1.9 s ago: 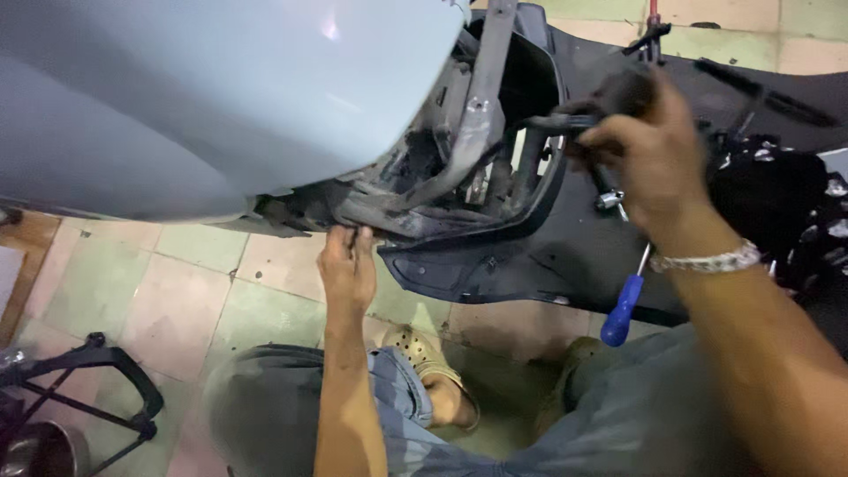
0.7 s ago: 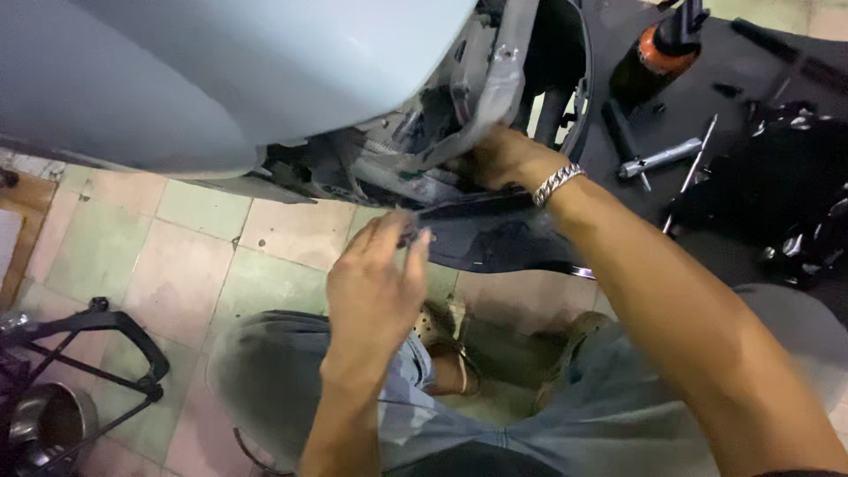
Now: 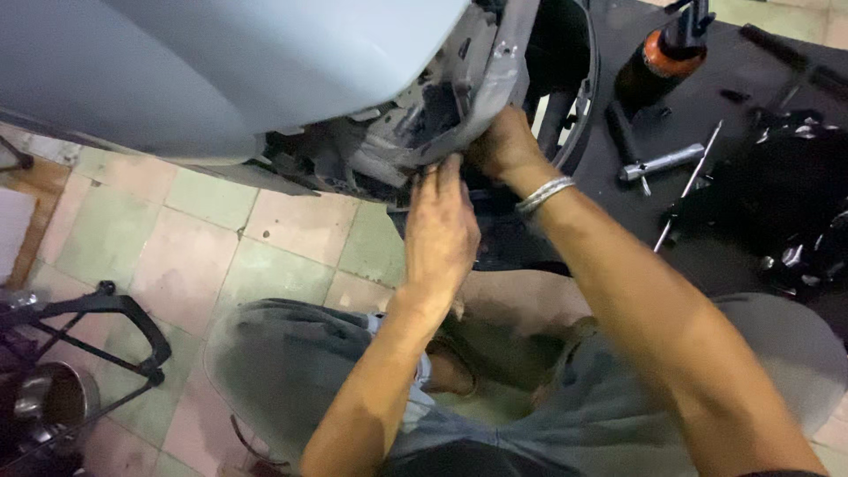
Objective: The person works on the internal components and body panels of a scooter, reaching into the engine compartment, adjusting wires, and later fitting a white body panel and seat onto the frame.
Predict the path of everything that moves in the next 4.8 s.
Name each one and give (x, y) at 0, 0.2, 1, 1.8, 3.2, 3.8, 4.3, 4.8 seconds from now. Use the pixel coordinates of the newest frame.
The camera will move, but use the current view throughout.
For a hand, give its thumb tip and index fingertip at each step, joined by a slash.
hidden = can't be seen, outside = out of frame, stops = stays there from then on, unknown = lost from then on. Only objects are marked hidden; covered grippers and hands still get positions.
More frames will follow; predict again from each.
light blue scooter: (504, 133) (504, 133) (504, 133) (504, 133) outside outside outside outside
left hand: (461, 187)/(453, 155) (470, 172)/(454, 135) (475, 178)/(466, 150) unknown
right hand: (467, 142)/(463, 132) (478, 150)/(475, 139) (476, 147)/(491, 145) unknown

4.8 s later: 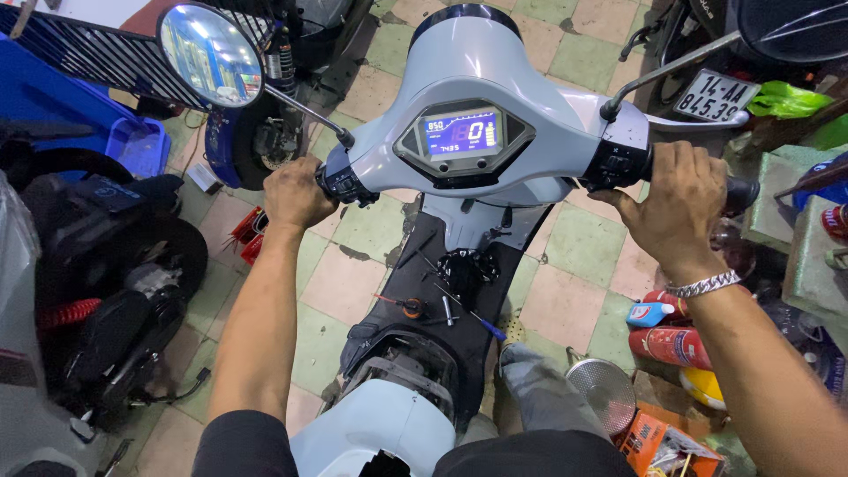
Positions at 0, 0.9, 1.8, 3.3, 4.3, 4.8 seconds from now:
light blue scooter: (448, 272) (447, 272) (447, 273) (448, 280) (429, 413) (429, 413)
left hand: (333, 186)/(319, 172) (334, 185)/(320, 172) (331, 187)/(318, 171) (329, 183)/(317, 165) outside outside
right hand: (594, 199)/(653, 169) (593, 203)/(652, 169) (594, 197)/(654, 169) (593, 209)/(651, 183) outside outside

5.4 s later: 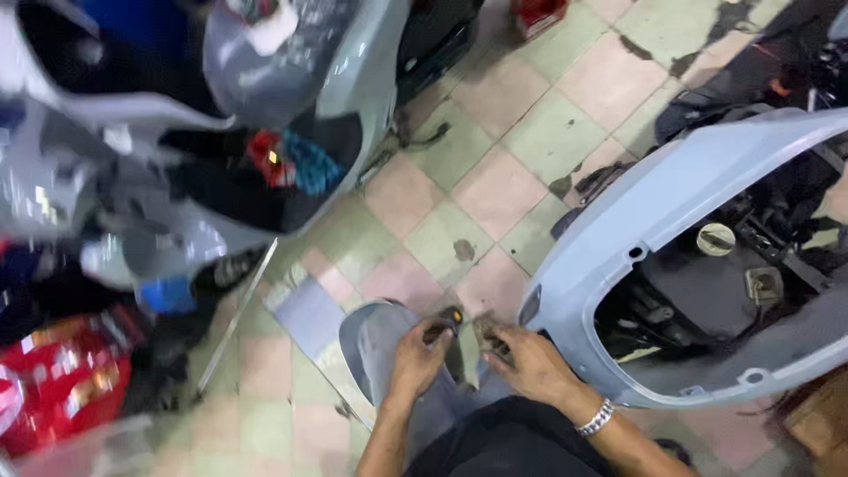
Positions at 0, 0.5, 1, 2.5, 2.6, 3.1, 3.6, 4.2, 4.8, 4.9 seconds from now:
light blue scooter: (742, 225) (742, 225) (742, 225) (742, 225) (742, 225) (742, 225) (742, 225) (843, 126) stops
light blue rear body panel: (709, 272) (709, 272) (709, 272) (640, 286) (649, 229) (649, 229) (649, 229) (736, 268) (743, 264) (730, 254)
left hand: (451, 331)/(448, 323) (453, 169)/(456, 166) (660, 101)/(661, 89) outside outside (674, 89)/(679, 102) (664, 75)/(664, 81) (823, 151)/outside (803, 160)/(827, 165) (787, 166)/(815, 165)
right hand: (484, 357)/(488, 330) (484, 186)/(499, 179) (644, 231)/(589, 218) (642, 203)/(604, 228) (605, 203)/(590, 216) (601, 162)/(593, 176) (614, 150)/(601, 164) (803, 161)/(787, 208) (787, 172)/(764, 214) (776, 181)/(753, 226)

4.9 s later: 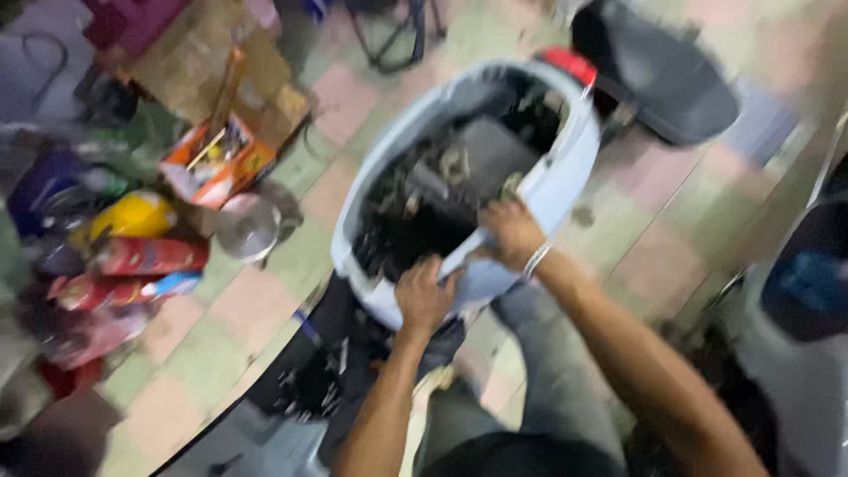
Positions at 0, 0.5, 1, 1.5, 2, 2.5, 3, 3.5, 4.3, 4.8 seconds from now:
light blue scooter: (358, 311) (362, 305) (359, 322) (364, 308) (369, 271) (371, 274) (368, 292) (377, 281) (345, 336) (356, 353)
light blue rear body panel: (466, 192) (467, 169) (464, 181) (446, 179) stops
left hand: (462, 264)/(438, 266) (472, 261)/(447, 254) (447, 285)/(422, 278) (420, 165)/(389, 185) (422, 161)/(406, 181) (420, 161)/(404, 174) (416, 163)/(407, 182) (416, 164)/(404, 176) (405, 169)/(387, 193) (343, 475)/outside
right hand: (469, 251)/(480, 211) (479, 250)/(488, 207) (452, 274)/(462, 231) (465, 143)/(490, 109) (467, 132)/(509, 109) (468, 152)/(507, 116) (464, 156)/(505, 121) (467, 161)/(501, 122) (454, 159)/(474, 134) (442, 213)/(430, 167)

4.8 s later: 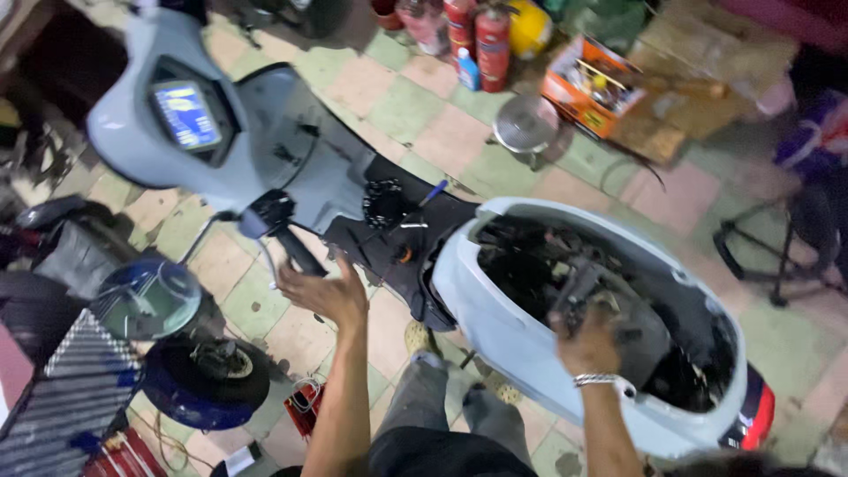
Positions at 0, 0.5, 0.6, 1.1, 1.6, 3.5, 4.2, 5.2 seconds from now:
light blue scooter: (417, 245) (351, 222) (338, 220) (312, 188) (314, 182) (334, 175) (449, 192) (387, 150)
left hand: (343, 251)/(293, 259) (221, 252)/(189, 238) (180, 232)/(160, 224) (149, 213)/(122, 196) (157, 208)/(116, 175) (171, 185)/(107, 153) (379, 43)/(366, 44) (342, 90)/(333, 54)
right hand: (553, 319)/(598, 306) (361, 245)/(375, 219) (350, 188)/(361, 164) (360, 59)/outside (357, 46)/outside (359, 40)/(357, 7) (393, 45)/outside (398, 74)/(402, 10)

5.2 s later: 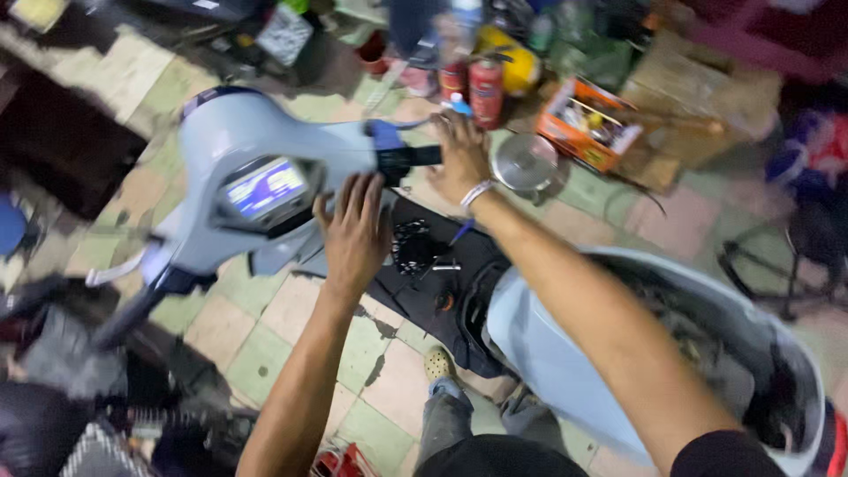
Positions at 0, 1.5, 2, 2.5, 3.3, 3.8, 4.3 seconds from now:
light blue scooter: (437, 272) (384, 282) (391, 281) (394, 283) (452, 303) (495, 294) (500, 280)
light blue rear body panel: (656, 364) (656, 364) (656, 364) (656, 364) (656, 364) (693, 355) (692, 348)
left hand: (384, 211)/(375, 179) (199, 321)/(157, 287) (206, 333)/(165, 299) (215, 333)/(172, 304) (223, 355)/(195, 323) (574, 338)/(535, 315) (589, 333)/(544, 312)
right hand: (430, 173)/(434, 116) (435, 154)/(402, 97) (427, 147)/(392, 96) (427, 145)/(385, 89) (660, 358)/(678, 337) (832, 440)/outside (825, 413)/(847, 405)

